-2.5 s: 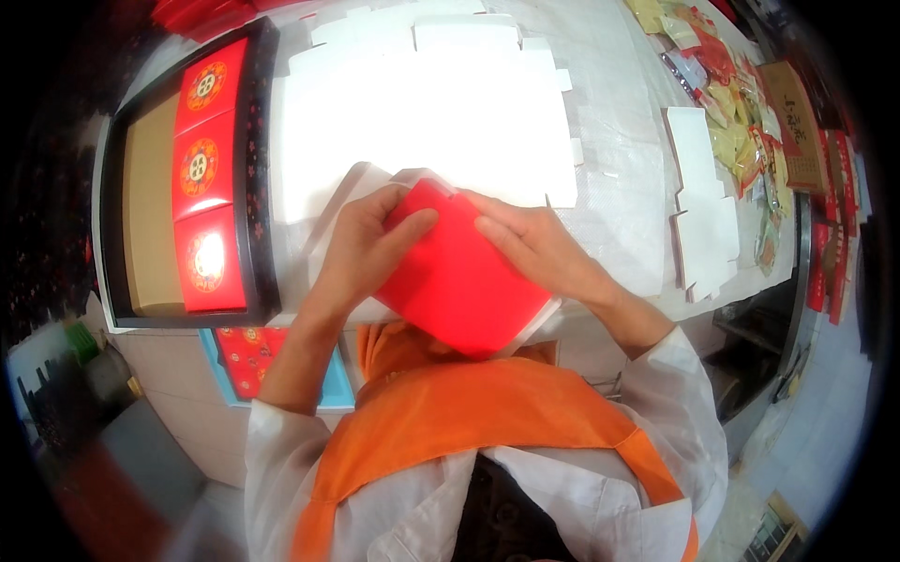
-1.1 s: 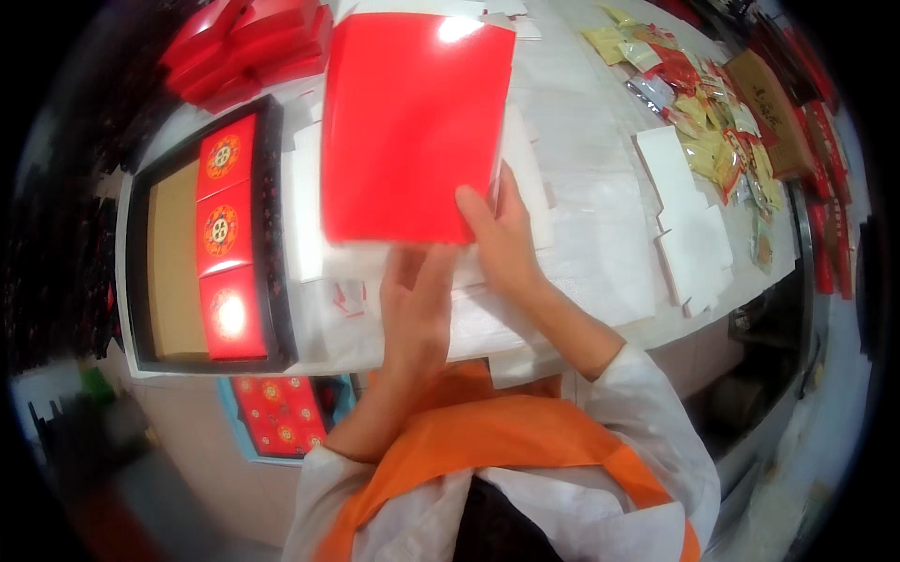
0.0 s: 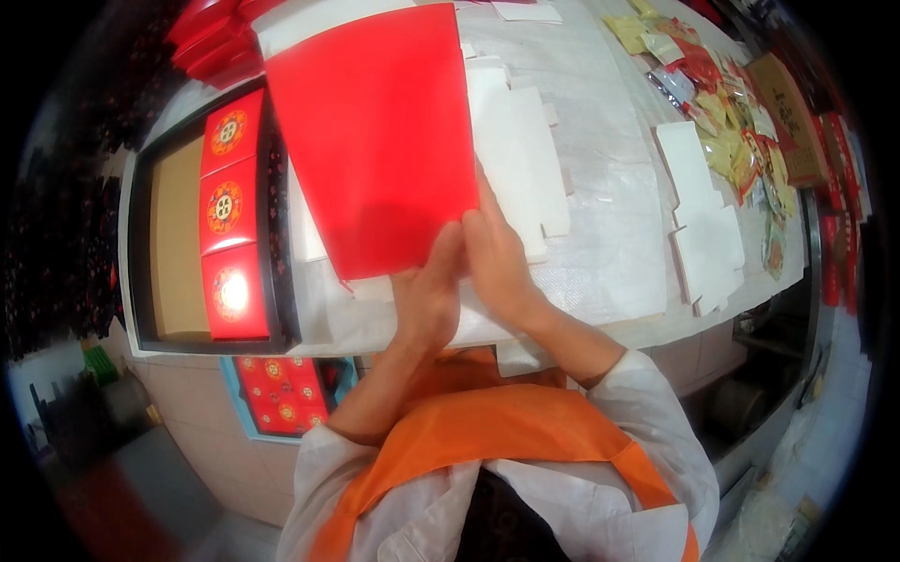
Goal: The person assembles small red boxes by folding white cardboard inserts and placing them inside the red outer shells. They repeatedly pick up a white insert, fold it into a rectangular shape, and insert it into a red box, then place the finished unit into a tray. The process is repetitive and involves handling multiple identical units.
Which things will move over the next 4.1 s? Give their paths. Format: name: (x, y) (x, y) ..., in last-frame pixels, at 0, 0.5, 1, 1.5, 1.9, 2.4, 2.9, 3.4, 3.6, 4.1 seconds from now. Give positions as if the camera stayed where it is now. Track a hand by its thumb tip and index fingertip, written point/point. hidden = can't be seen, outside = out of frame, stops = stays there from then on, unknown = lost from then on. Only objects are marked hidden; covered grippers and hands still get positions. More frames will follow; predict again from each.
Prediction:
red cardboard box: (382, 143) (474, 220) (461, 320) (466, 329) (467, 326) (468, 329) (465, 327) (458, 250) (527, 231) (491, 307)
left hand: (450, 231)/(438, 199) (485, 371)/(494, 357) (420, 298)/(379, 254) (408, 295)/(388, 283) (421, 287)/(415, 272) (410, 288)/(415, 290) (414, 295)/(401, 302) (408, 235)/(380, 201) (484, 234)/(459, 184) (472, 299)/(459, 257)
right hand: (463, 211)/(471, 157) (542, 187)/(576, 133) (512, 283)/(505, 236) (514, 263)/(508, 257) (513, 254)/(499, 249) (509, 256)/(491, 262) (507, 286)/(498, 259) (587, 162)/(581, 123) (597, 174)/(582, 142) (520, 249)/(507, 252)

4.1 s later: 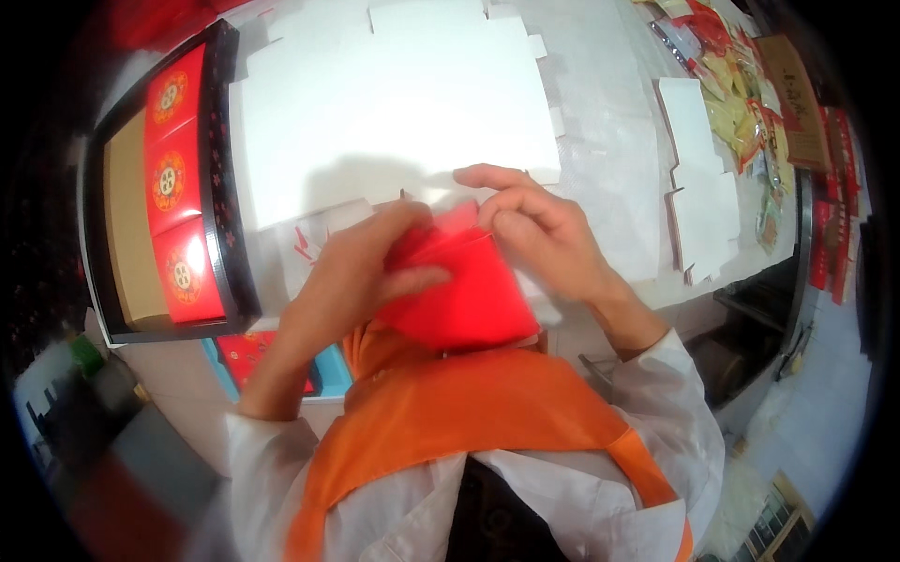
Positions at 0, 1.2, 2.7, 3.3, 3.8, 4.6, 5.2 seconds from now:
red cardboard box: (461, 285) (485, 296) (402, 149) (404, 164) (412, 184) (422, 323) (421, 323)
clear packet with red edge: hidden hidden (653, 45) (481, 68) hidden hidden hidden
left hand: (439, 275)/(424, 224) (460, 268)/(483, 225) (321, 187)/(285, 172) (340, 211)/(303, 189) (366, 265)/(322, 233) (364, 267)/(344, 257) (378, 263)/(374, 253)
right hand: (497, 218)/(481, 220) (513, 222)/(503, 214) (686, 65)/(675, 54) (512, 74)/(505, 60) (516, 141)/(511, 117) (489, 245)/(495, 228) (476, 236)/(468, 229)

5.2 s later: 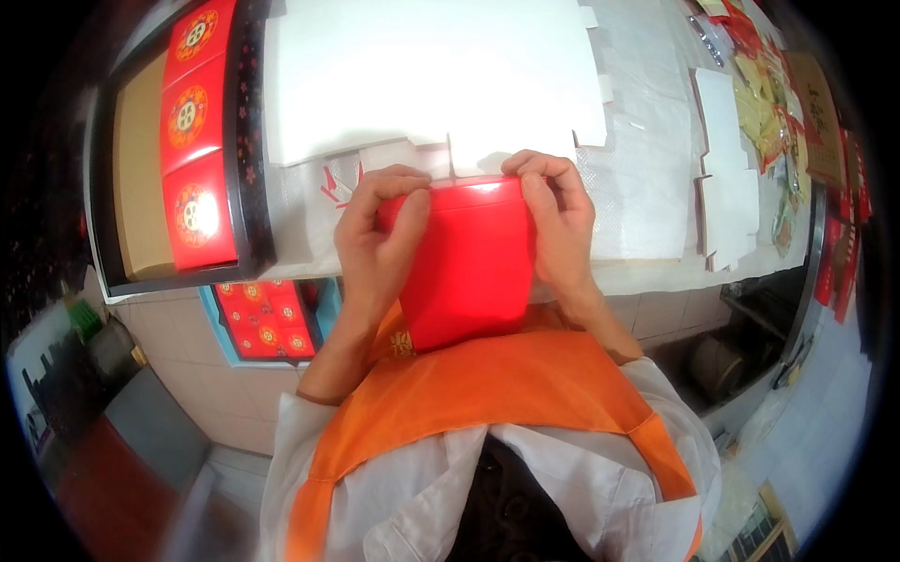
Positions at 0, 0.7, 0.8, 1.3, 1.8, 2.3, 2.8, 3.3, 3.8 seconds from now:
red cardboard box: (468, 260) (458, 262) (466, 235) (317, 149) (114, 140) (142, 95) stops
red cardboard box with white inside: (433, 70) (433, 70) (433, 70) (433, 70) (433, 70) (433, 70) (433, 70) (424, 48) (424, 55)
left hand: (421, 198)/(418, 186) (386, 210)/(377, 182) (395, 216)/(397, 174) (370, 249)/(383, 147) (151, 144)/(107, 135) (118, 150)/(105, 164) (153, 141)/(156, 136) (301, 98)/(260, 84) (303, 90)/(274, 73)
right hand: (527, 179)/(518, 172) (520, 195)/(516, 191) (557, 166)/(554, 164) outside (431, 30)/(423, 8) (431, 28)/(421, 12) (417, 36)/(406, 24) (585, 69)/(595, 45) (576, 73)/(585, 48)

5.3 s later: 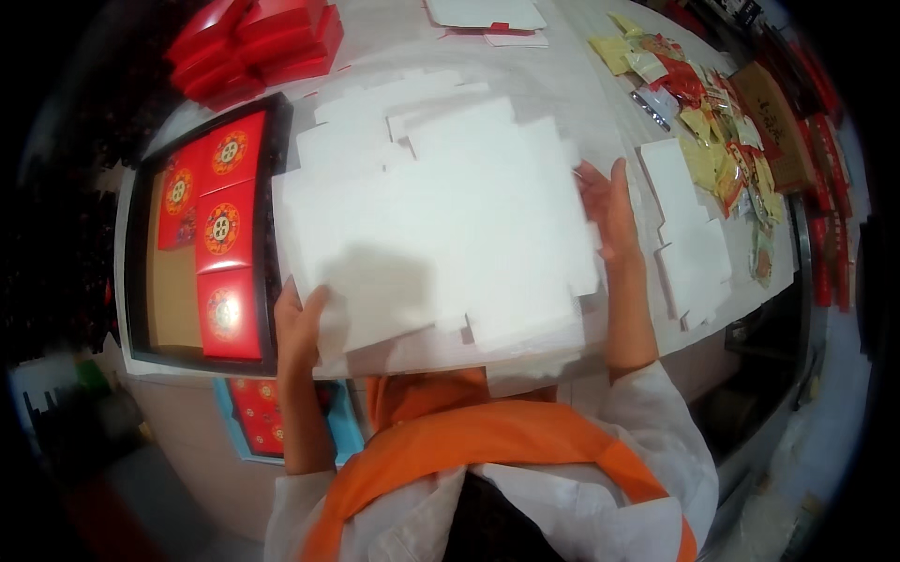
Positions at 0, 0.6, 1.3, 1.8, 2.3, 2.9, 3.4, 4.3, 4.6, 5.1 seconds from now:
red cardboard box with white inside: (439, 232) (442, 306) (455, 350) (457, 346) (457, 348) (458, 352) (457, 351) (455, 353) (454, 353) (421, 301)
left hand: (321, 288)/(316, 269) (380, 290)/(369, 256) (425, 324)/(414, 304) (428, 311)/(423, 295) (432, 312)/(428, 296) (437, 316)/(435, 302) (435, 311)/(429, 305) (434, 307)/(428, 302) (433, 308)/(429, 305) (402, 240)/(390, 216)
right hand: (593, 167)/(560, 161) (519, 258)/(509, 228) (456, 284)/(440, 285) (454, 293)/(432, 287) (455, 304)/(436, 269) (458, 320)/(435, 276) (457, 324)/(436, 281) (466, 319)/(445, 297) (466, 319)/(446, 298) (473, 327)/(463, 257)

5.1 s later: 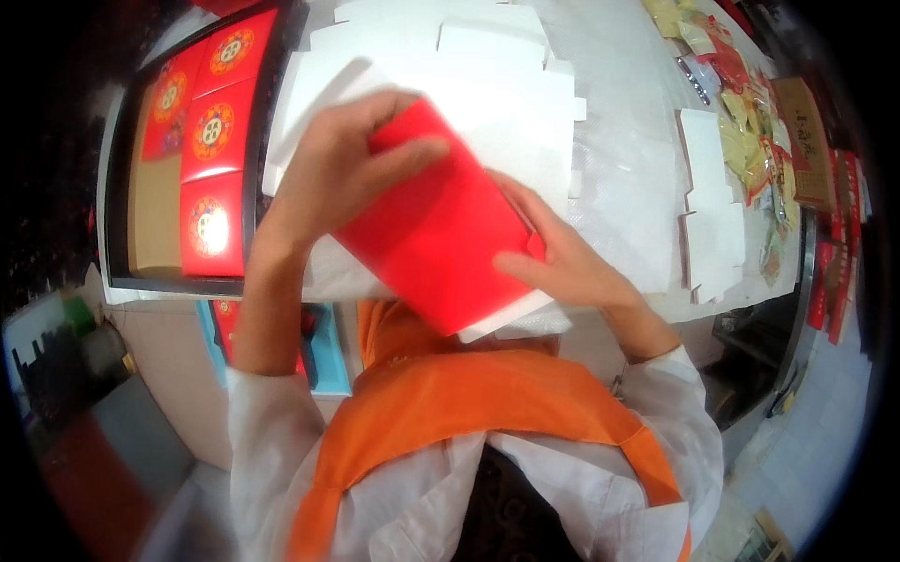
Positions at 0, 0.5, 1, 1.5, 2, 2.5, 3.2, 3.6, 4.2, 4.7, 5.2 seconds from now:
red cardboard box with white inside: (436, 218) (458, 75) (405, 92) (397, 98) (399, 101) (491, 198) (466, 285) (468, 283) (468, 282) (477, 293) (387, 140)
yellow packet: hidden hidden hidden hidden hidden hidden hidden hidden hidden (763, 154) (734, 143)
left hand: (431, 140)/(417, 112) (480, 193)/(476, 168) (449, 166)/(428, 132) (459, 178)/(452, 159) (450, 176)/(442, 148) (468, 348)/(474, 330) (399, 236)/(395, 233) (423, 231)/(395, 208) (402, 224)/(411, 231) (430, 273)/(413, 240) (307, 162)/(285, 139)
right hand: (499, 254)/(492, 174) (508, 123)/(526, 80) (509, 147)/(490, 111) (502, 152)/(485, 119) (480, 188)/(480, 134) (567, 163)/(605, 112) (520, 220)/(507, 204) (518, 218)/(528, 197) (526, 207)/(497, 212) (493, 229)/(481, 229) (717, 160)/(720, 123)

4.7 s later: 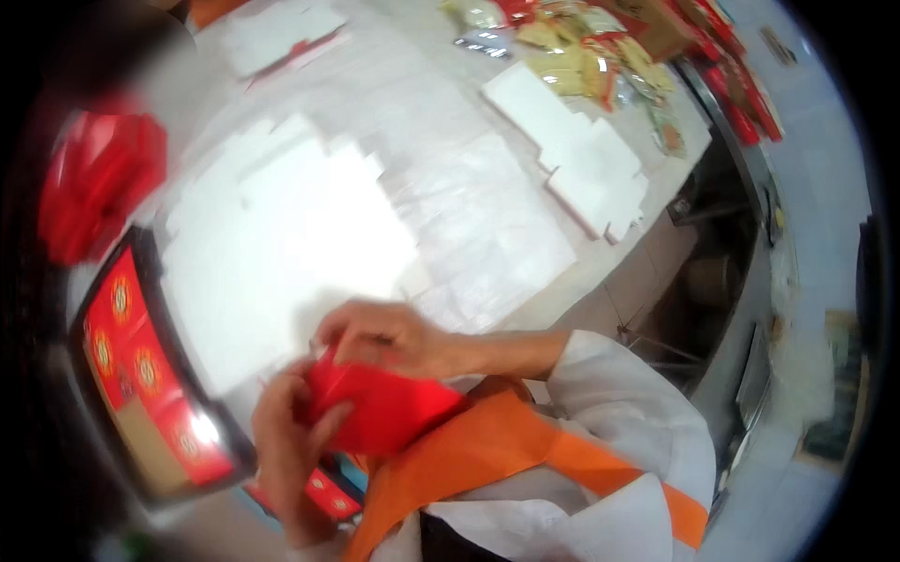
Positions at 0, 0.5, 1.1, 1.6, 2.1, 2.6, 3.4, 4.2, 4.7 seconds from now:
red cardboard box with white inside: (380, 405) (268, 304) (280, 295) (281, 301) (277, 303) (274, 303) (383, 390) (371, 398) (371, 398)
yellow packet: (560, 76) (564, 71) (525, 33) (308, 218) (322, 225) hidden hidden hidden hidden
left hand: (341, 406)/(312, 391) (219, 363)/(197, 350) (221, 340)/(202, 331) (229, 348)/(203, 334) (225, 358)/(204, 340) (229, 359)/(207, 340) (379, 438)/(345, 413) (318, 380)/(289, 373) (312, 379)/(313, 375)
right hand: (351, 355)/(346, 358) (561, 98)/(542, 63) (526, 64)/(526, 28) (374, 212)/(311, 181) (356, 240)/(306, 224) (321, 234)/(310, 200) (380, 324)/(362, 307) (385, 326)/(383, 306) (382, 327)/(372, 328)

